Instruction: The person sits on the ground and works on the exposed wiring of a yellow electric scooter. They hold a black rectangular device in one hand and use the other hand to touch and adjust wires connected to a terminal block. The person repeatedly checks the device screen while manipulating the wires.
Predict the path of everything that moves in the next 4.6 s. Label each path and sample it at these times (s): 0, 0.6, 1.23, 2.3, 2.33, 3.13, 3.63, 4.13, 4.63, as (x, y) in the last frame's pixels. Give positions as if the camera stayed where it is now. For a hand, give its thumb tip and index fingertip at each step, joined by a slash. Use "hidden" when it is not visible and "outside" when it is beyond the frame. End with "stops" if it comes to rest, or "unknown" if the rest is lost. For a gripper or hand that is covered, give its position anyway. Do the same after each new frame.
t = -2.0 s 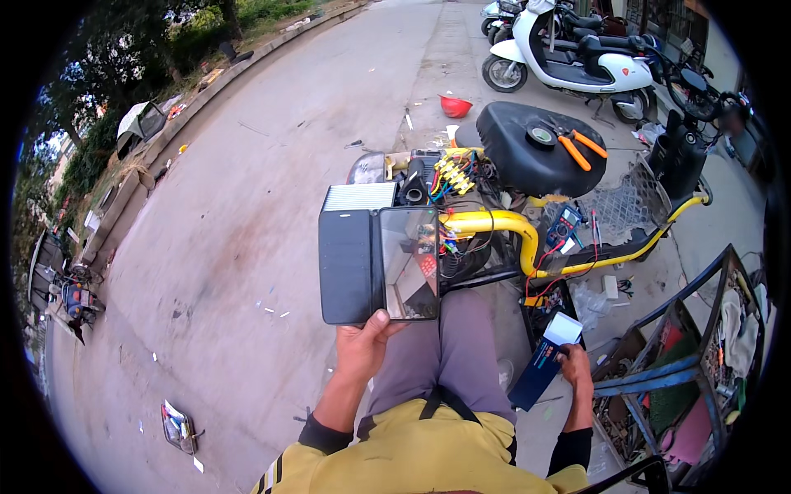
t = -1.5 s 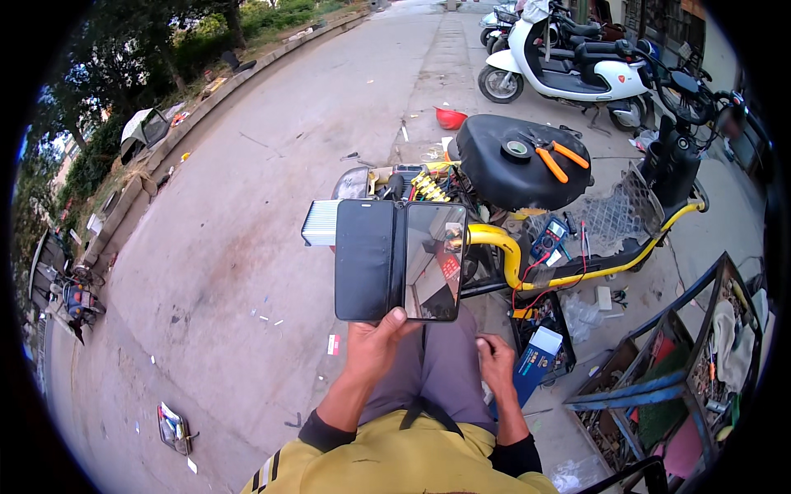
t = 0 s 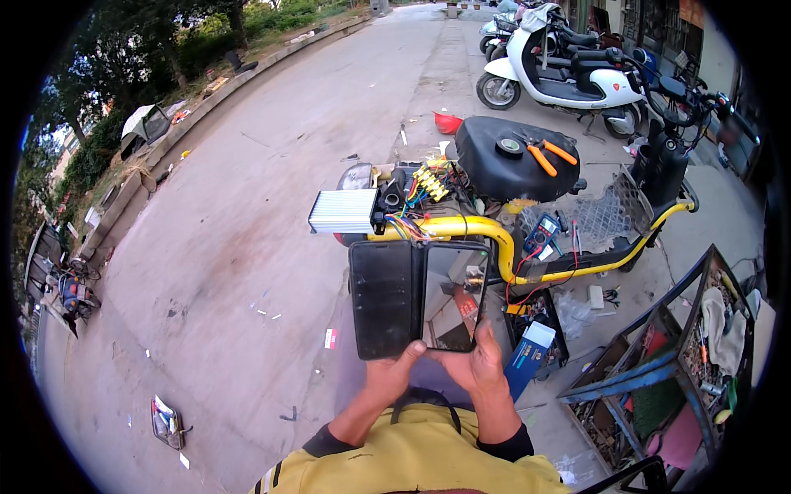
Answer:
smartphone in black flip case: (419, 298) (409, 321) (406, 293) (402, 276) (403, 276) (405, 280) (406, 282) stops
left hand: (422, 345)/(411, 322) (321, 317)/(337, 284) (410, 173)/(410, 171) (411, 167)/(424, 159) (410, 167)/(424, 159) (427, 164)/(438, 165) (422, 156)/(431, 158) (432, 161)/(438, 167) (435, 162)/(440, 170)
right hand: (492, 320)/(446, 291) (488, 331)/(426, 312) (469, 316)/(433, 288) (469, 289)/(421, 273) (469, 289)/(421, 273) unknown

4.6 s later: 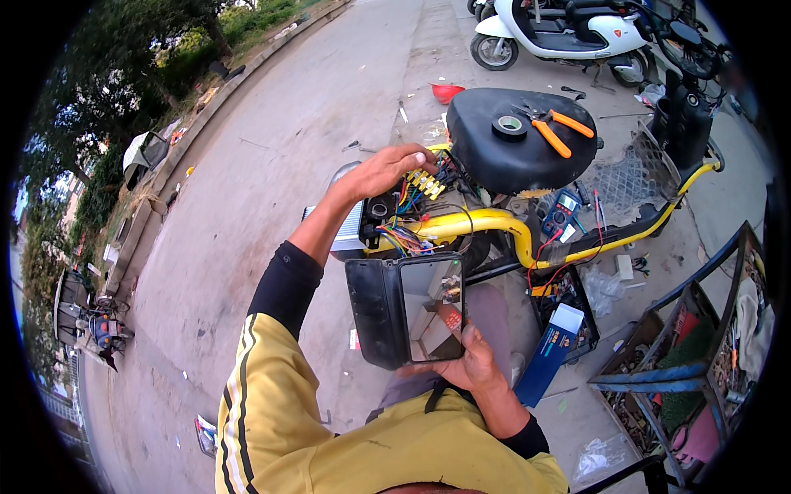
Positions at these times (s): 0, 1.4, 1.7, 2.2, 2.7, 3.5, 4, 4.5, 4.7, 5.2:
smartphone in black flip case: (404, 311) (399, 324) (398, 321) (378, 313) (378, 315) (386, 349) (398, 340) (400, 330) (397, 327) (390, 323)
left hand: (422, 156)/(432, 161) (391, 179)/(391, 179) (403, 173)/(401, 170) (396, 176)/(397, 170) (401, 178)/(400, 173) (398, 250)/(402, 236) (388, 215)/(390, 209) (397, 210)/(399, 207) (402, 214)/(400, 211) (410, 212)/(410, 206)
right hand: (476, 324)/(426, 301) (464, 337)/(427, 311) (470, 335)/(426, 310) (457, 329)/(401, 302) (458, 332)/(402, 303) (456, 361)/(415, 338) (472, 355)/(425, 329) (474, 349)/(427, 320) (473, 346)/(422, 315) (468, 344)/(413, 308)

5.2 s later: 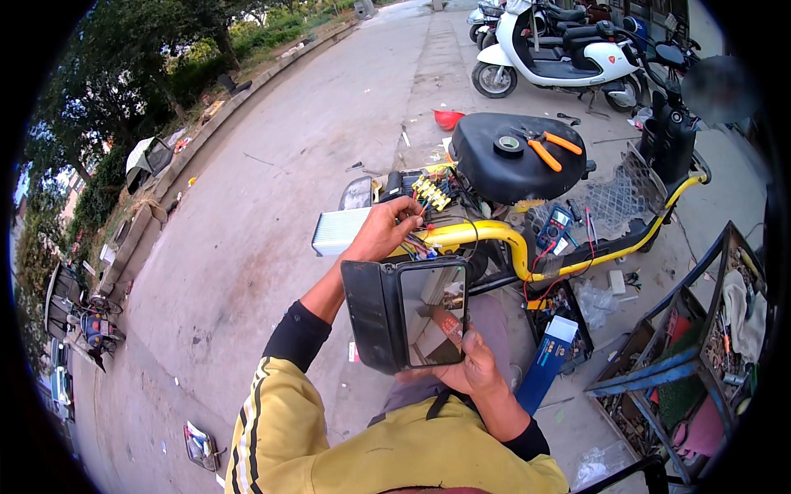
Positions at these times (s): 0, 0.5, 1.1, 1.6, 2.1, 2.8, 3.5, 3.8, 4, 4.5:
smartphone in black flip case: (403, 315) (392, 311) (386, 295) (404, 289) (409, 286) (411, 290) (411, 294) (412, 296) (410, 296) hidden
bundle of multicolored controller wires: (415, 242) (415, 240) (427, 226) (422, 221) (422, 225) (422, 230) (422, 231) (419, 231) (417, 231) (411, 234)
right hand: (475, 330)/(423, 304) (467, 327)/(416, 298) (466, 313)/(417, 278) (474, 308)/(428, 274) (477, 309)/(431, 277) (474, 305)/(432, 280) (475, 309)/(433, 283) stops

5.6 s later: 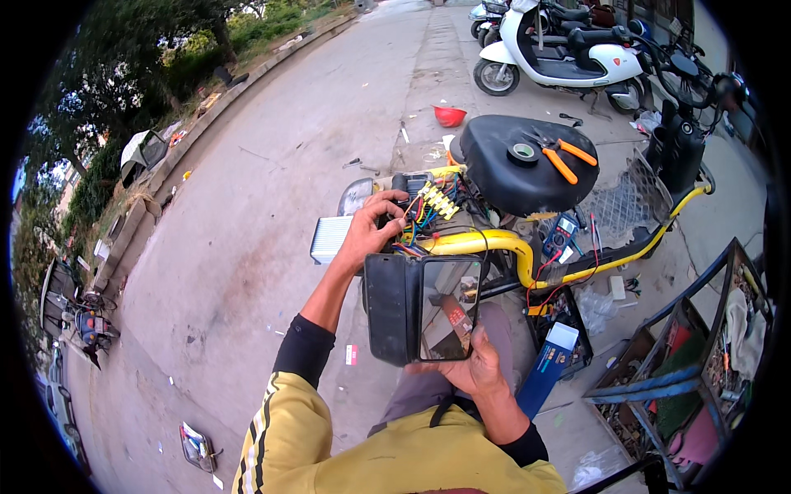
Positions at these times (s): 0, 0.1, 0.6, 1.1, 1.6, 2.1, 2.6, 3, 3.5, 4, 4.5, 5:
smartphone in black flip case: (421, 309) (423, 309) (426, 312) (429, 314) (431, 315) (433, 315) (433, 316) (433, 316) (425, 319) (413, 307) (407, 291) (406, 286)

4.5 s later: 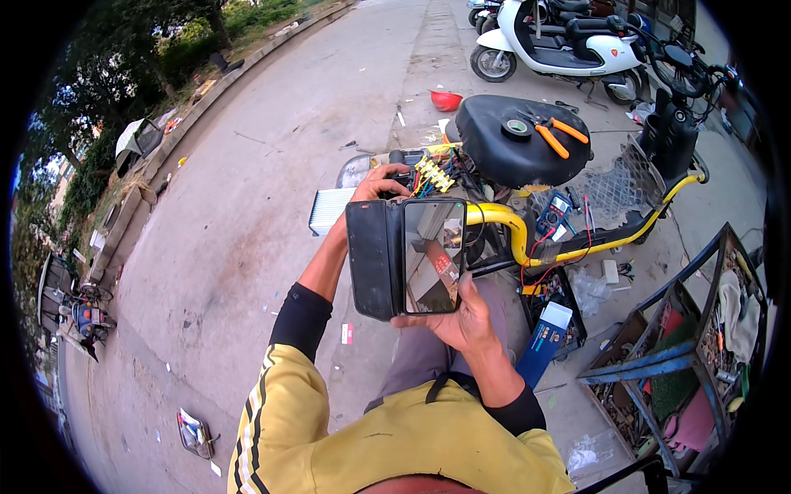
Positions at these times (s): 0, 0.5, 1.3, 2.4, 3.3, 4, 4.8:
smartphone in black flip case: (404, 257) (403, 252) (383, 262) (391, 268) (394, 275) (425, 299) (474, 286)
bundle of multicolored controller wires: hidden hidden hidden (415, 207) (410, 207) (409, 231) (408, 221)
left hand: (407, 207)/(408, 197) (407, 211)/(409, 196) (400, 202)/(401, 195) (401, 203)/(403, 197) (403, 203)/(395, 202) (410, 208)/(410, 200) (409, 267)/(422, 249)
right hand: (475, 270)/(423, 247) (472, 266)/(422, 244) (457, 279)/(407, 251) (458, 285)/(412, 259) (463, 290)/(420, 261) (488, 321)/(441, 290) (526, 310)/(498, 281)

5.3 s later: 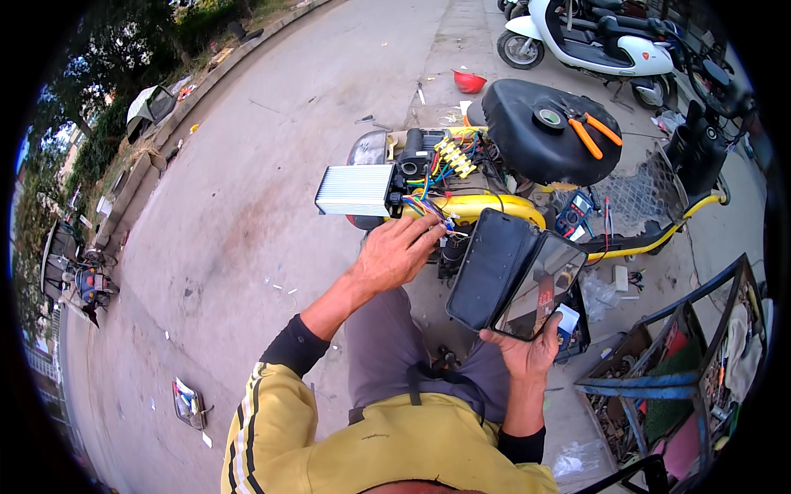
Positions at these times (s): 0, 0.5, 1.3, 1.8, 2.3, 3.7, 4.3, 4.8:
smartphone in black flip case: (514, 275) (533, 281) (418, 277) (411, 255) (410, 248) (393, 264) (387, 281) (385, 283)
bundle of multicolored controller wires: (429, 215) (453, 235) (430, 200) stops
left hand: (425, 250)/(441, 228) (431, 242)/(436, 222) (403, 301)/(399, 289) (404, 298)/(400, 280) (409, 294)/(405, 269) (403, 301)/(396, 278) (402, 303)/(396, 282) (402, 306)/(397, 285)
right hand: (563, 314)/(541, 277) (578, 326)/(556, 285) (488, 296)/(437, 270) (483, 272)/(432, 250) (480, 267)/(435, 239) (465, 281)/(418, 252) (457, 293)/(412, 270) (453, 295)/(413, 270)

